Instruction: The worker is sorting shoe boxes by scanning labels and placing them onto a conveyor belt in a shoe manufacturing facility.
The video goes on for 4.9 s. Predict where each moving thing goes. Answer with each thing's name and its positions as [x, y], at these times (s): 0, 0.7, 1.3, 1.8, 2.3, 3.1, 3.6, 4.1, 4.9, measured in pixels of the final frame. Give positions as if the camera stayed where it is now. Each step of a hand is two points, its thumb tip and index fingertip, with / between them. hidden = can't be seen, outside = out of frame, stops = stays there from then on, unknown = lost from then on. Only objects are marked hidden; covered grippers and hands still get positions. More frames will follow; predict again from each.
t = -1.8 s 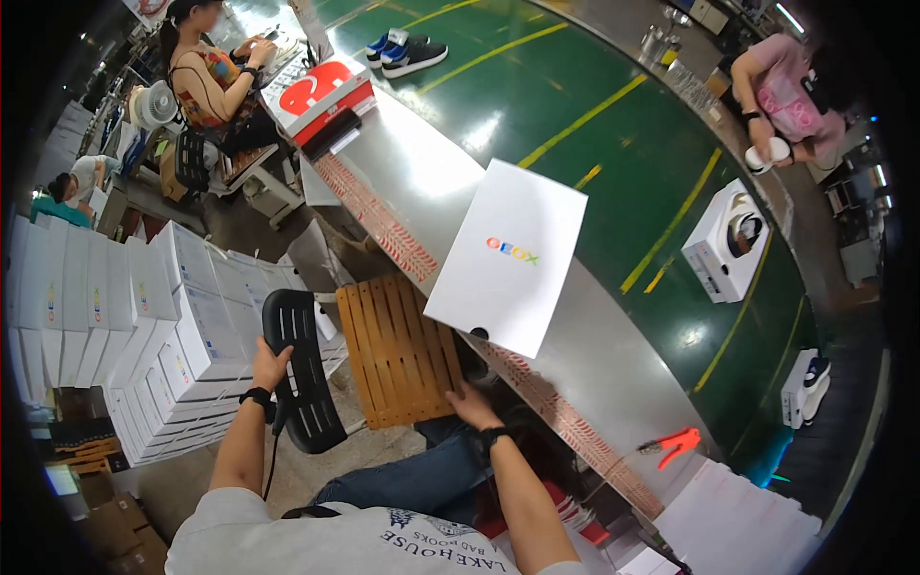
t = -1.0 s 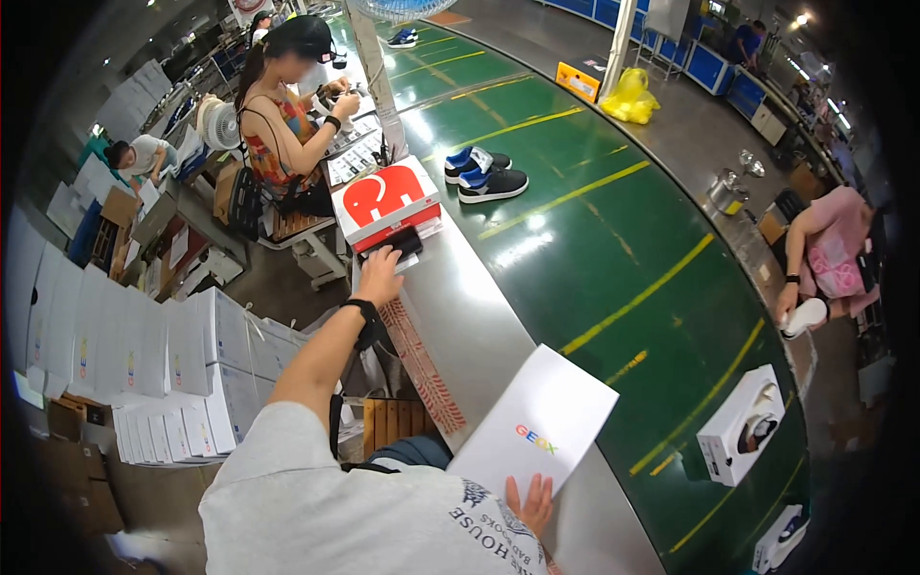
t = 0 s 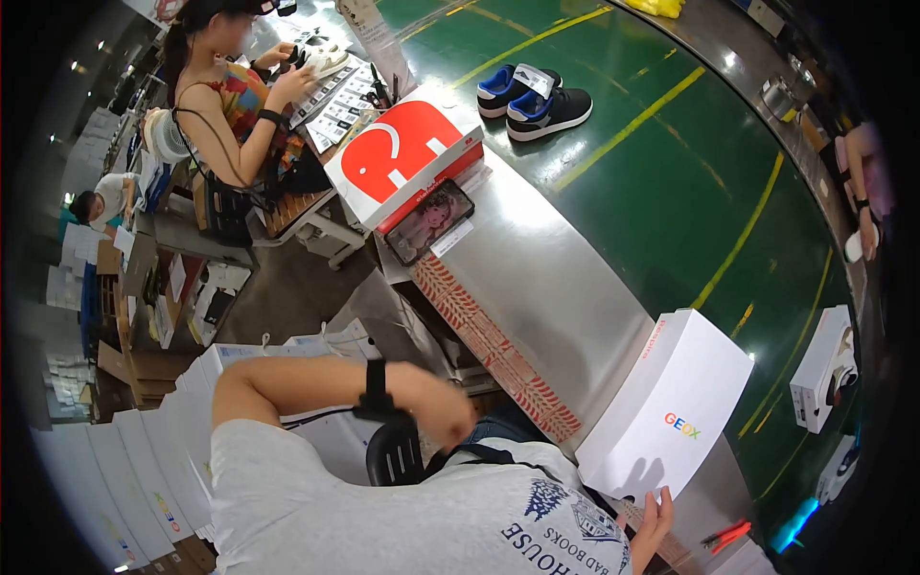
left hand: [450, 448]/[447, 437] [408, 496]/[408, 491] [418, 496]/[416, 491] [418, 504]/[427, 500] [407, 496]/[442, 476] [593, 490]/[597, 478] [696, 565]/[701, 539] unknown
right hand: [623, 518]/[648, 495] [626, 510]/[657, 487] [621, 504]/[650, 480] [616, 500]/[647, 478] [611, 490]/[644, 471] [663, 488]/[656, 471] unknown

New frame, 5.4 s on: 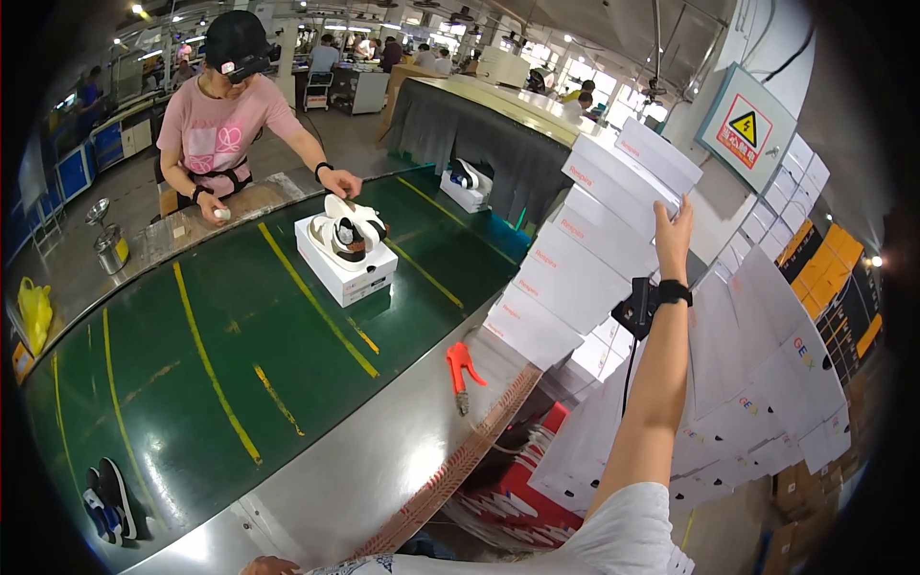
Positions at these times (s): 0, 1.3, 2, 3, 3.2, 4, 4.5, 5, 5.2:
small white GEOX shoe box: [621, 181] [206, 448] [188, 476] [174, 484] [175, 484] [182, 477] [186, 472] [196, 459] [193, 462]
barcode label sticker: hidden [102, 496] [108, 528] [164, 508] [166, 508] [173, 500] [178, 495] [180, 479] [189, 477]
left hand: [286, 569]/[299, 573] [100, 505]/[90, 496] [113, 516]/[96, 502] [163, 513]/[156, 509] [170, 516]/[164, 512] [177, 513]/[172, 508] [180, 509]/[175, 503] [253, 496]/[230, 461] [237, 500]/[205, 464]
right hand: [660, 202]/[685, 193] [246, 472]/[203, 413] [228, 494]/[176, 459] [195, 481]/[200, 468] [198, 483]/[205, 469] [205, 477]/[211, 463] [211, 470]/[212, 455] [212, 432]/[198, 406] [213, 437]/[197, 414]

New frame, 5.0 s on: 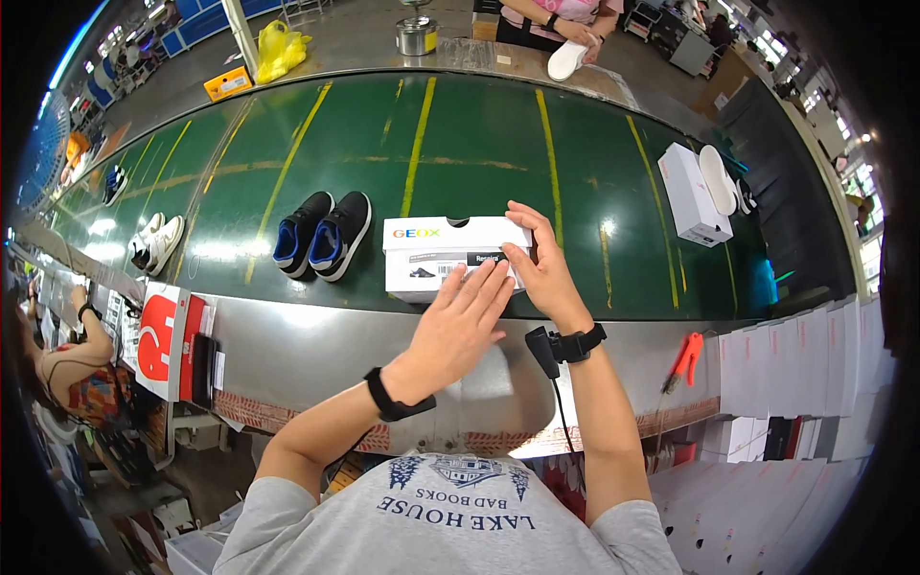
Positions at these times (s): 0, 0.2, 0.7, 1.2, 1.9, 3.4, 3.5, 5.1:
small white GEOX shoe box: [454, 256] [453, 256] [467, 269] [474, 270] [484, 219] [404, 147] [410, 150] [464, 150]
barcode label sticker: [451, 267] [459, 269] [474, 288] [477, 290] [483, 283] [386, 180] [395, 184] [455, 188]
left hand: [489, 328]/[506, 286] [462, 319]/[470, 268] [421, 330]/[426, 276] [430, 347]/[426, 289] [427, 291]/[423, 252] [422, 264]/[409, 236] [432, 285]/[419, 258] [463, 307]/[471, 279]
right hand: [508, 248]/[510, 216] [504, 253]/[504, 222] [510, 291]/[503, 221] [519, 260]/[518, 221] [530, 284]/[550, 255] [433, 199]/[438, 183] [435, 202]/[440, 189] [846, 336]/[842, 324]

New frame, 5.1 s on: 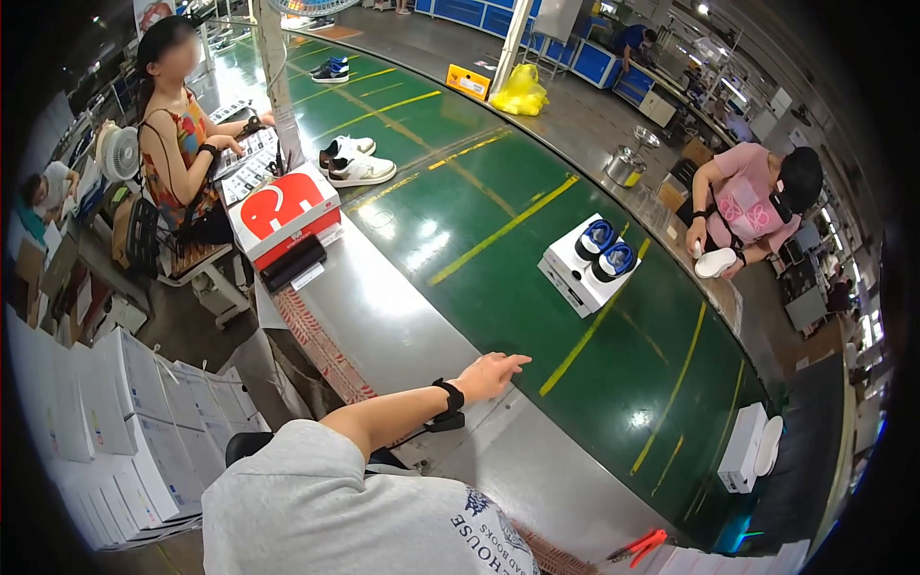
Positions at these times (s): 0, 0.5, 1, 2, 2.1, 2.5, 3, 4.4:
small white GEOX shoe box: hidden hidden [754, 471] [503, 361] [500, 357] [502, 335] [506, 336] [501, 305]
barcode label sticker: hidden hidden hidden hidden hidden [362, 190] [369, 147] [512, 295]
left hand: [508, 371]/[528, 357] [507, 370]/[521, 366] [509, 396]/[525, 383] [479, 320]/[483, 343] [472, 308]/[477, 336] [352, 185]/[363, 190] [344, 150]/[370, 152] [497, 275]/[504, 249]

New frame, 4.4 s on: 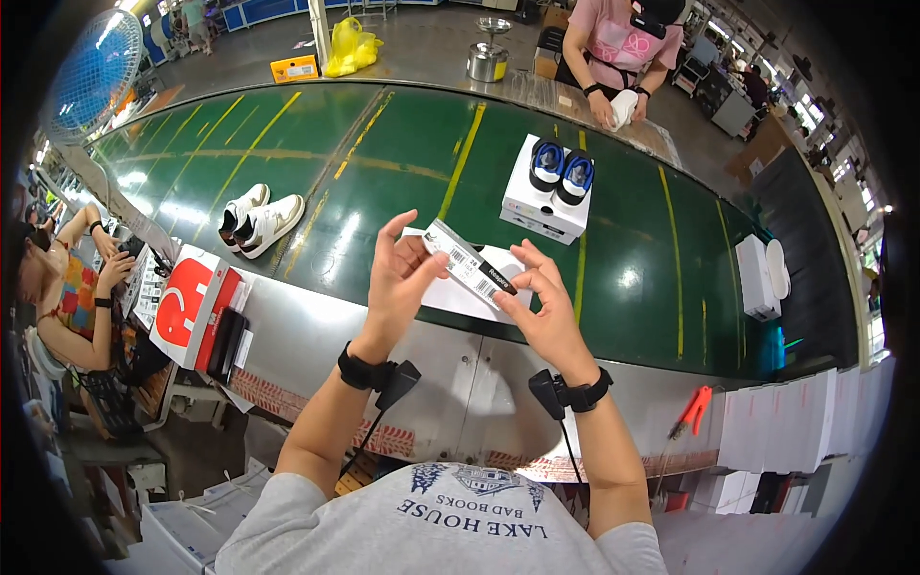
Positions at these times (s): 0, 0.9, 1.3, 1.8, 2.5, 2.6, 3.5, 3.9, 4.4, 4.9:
small white GEOX shoe box: [463, 280] [470, 271] [471, 272] [470, 274] [475, 275] [469, 273] [449, 250] [419, 184] stops
pair of white sneakers: [262, 220] [262, 220] [262, 220] [262, 220] [262, 220] [262, 220] [262, 220] [274, 232] [337, 181] [492, 180]
barcode label sticker: [469, 264] [469, 288] [470, 289] [471, 289] [470, 289] [466, 286] [463, 258] [396, 218] [396, 218] [436, 224]
left hand: [442, 255]/[433, 222] [425, 283]/[426, 276] [426, 284]/[426, 277] [427, 285]/[427, 278] [502, 339]/[529, 306] [498, 333]/[523, 298] [323, 295]/[313, 266] [269, 272]/[259, 252] [343, 218]/[326, 210] [499, 215]/[497, 196]
right hand: [499, 298]/[511, 293] [510, 302]/[524, 300] [511, 303]/[525, 302] [510, 303]/[527, 301] [547, 260]/[520, 251] [545, 258]/[516, 249] [492, 285]/[488, 217] [457, 264]/[457, 223] [514, 343]/[532, 325] [555, 362]/[569, 347]

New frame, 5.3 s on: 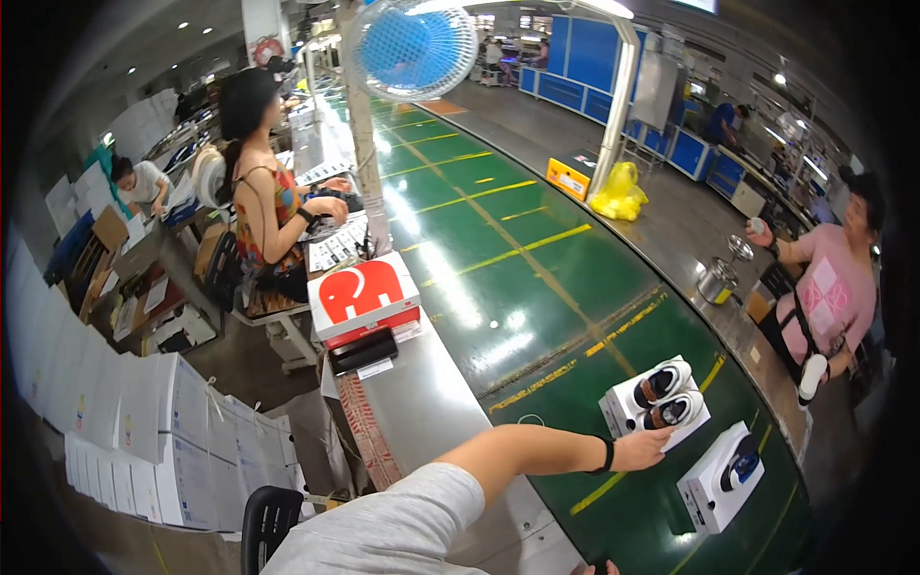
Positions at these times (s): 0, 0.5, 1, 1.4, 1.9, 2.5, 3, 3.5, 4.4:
barcode label sticker: [611, 421] [641, 436] stops
left hand: [652, 459]/[659, 449] [600, 528]/[622, 511] [577, 557]/[578, 547] [566, 560]/[568, 553] [575, 563]/[574, 556] [571, 557]/[566, 551] [559, 555]/[559, 553] [567, 558]/[565, 555] [572, 573]/[570, 567]
right hand: [594, 569]/[610, 565] [596, 570]/[607, 565] [603, 561]/[597, 558] [594, 560]/[588, 561] [588, 556]/[586, 558] [586, 553]/[586, 554] [743, 551]/[783, 541] unknown

